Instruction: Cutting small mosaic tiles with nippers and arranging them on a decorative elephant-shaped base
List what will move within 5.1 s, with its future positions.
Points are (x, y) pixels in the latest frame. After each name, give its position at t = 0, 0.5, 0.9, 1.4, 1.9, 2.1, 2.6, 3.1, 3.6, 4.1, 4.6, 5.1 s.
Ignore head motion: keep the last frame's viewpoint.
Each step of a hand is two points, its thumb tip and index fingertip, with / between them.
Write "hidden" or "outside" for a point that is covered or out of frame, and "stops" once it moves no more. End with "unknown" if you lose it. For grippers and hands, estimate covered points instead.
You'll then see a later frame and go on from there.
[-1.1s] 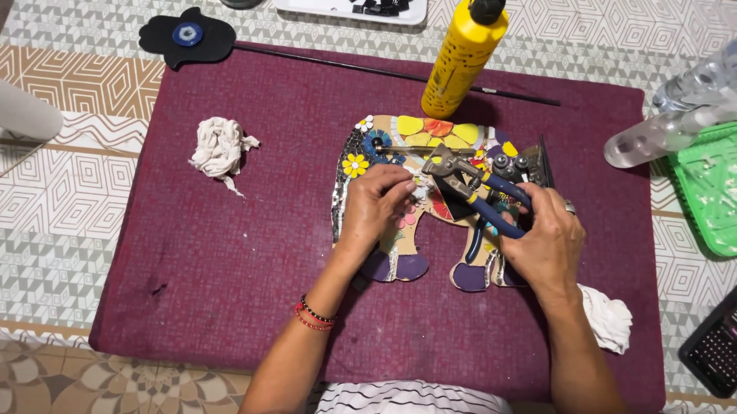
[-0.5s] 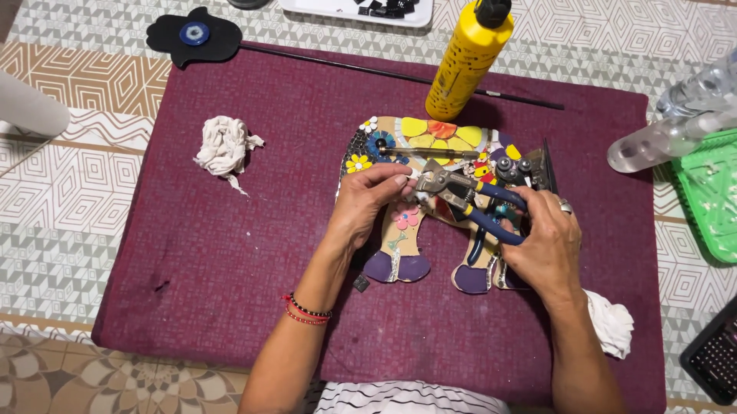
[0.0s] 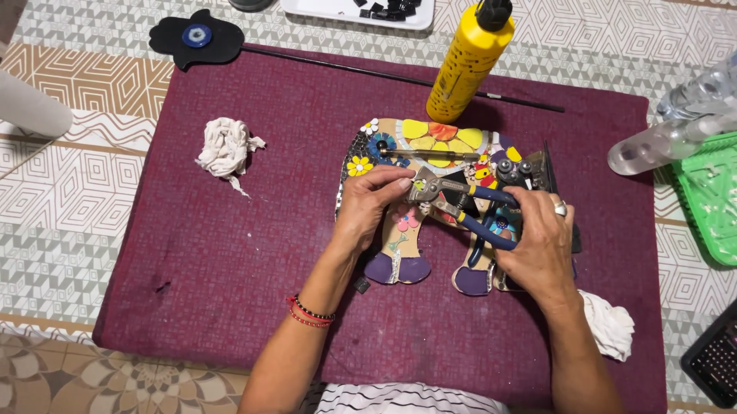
tile nippers with navy and yellow handles: (461, 204) (461, 204) (460, 204) (462, 206) (461, 207) (457, 208) (483, 189) (484, 192) (392, 261) (394, 239) (506, 176) (508, 176)
left hand: (408, 181)/(412, 171) (410, 183)/(414, 170) (413, 180)/(415, 171) (413, 181)/(414, 174) (410, 180)/(414, 172) (409, 178)/(421, 167) (411, 179)/(427, 157) (404, 190)/(401, 136) (389, 286)/(389, 267) (394, 270)/(380, 262) (433, 190)/(436, 178) (467, 220)/(449, 184)
right hand: (503, 239)/(504, 190) (511, 231)/(507, 195) (515, 230)/(510, 197) (517, 230)/(509, 199) (514, 231)/(510, 202) (510, 232)/(504, 203) (517, 229)/(526, 189) (518, 228)/(526, 197) (409, 296)/(411, 268) (399, 276)/(410, 251) (489, 210)/(503, 198) (494, 211)/(507, 196)

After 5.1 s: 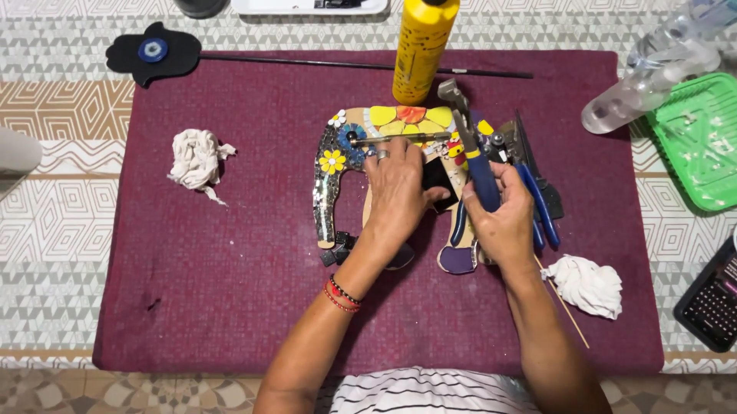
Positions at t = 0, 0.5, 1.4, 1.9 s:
tile nippers with navy and yellow handles: (473, 151) (454, 164) (483, 155) (505, 149)
black rectangular tile: (439, 183) (368, 158) (401, 202) (417, 225)
left hand: (442, 199)/(420, 166) (377, 162)/(346, 136) (395, 169)/(398, 163) (412, 198)/(414, 192)
right hand: (466, 187)/(477, 170) (449, 202)/(464, 168) (457, 194)/(521, 159) (446, 178)/(435, 147)

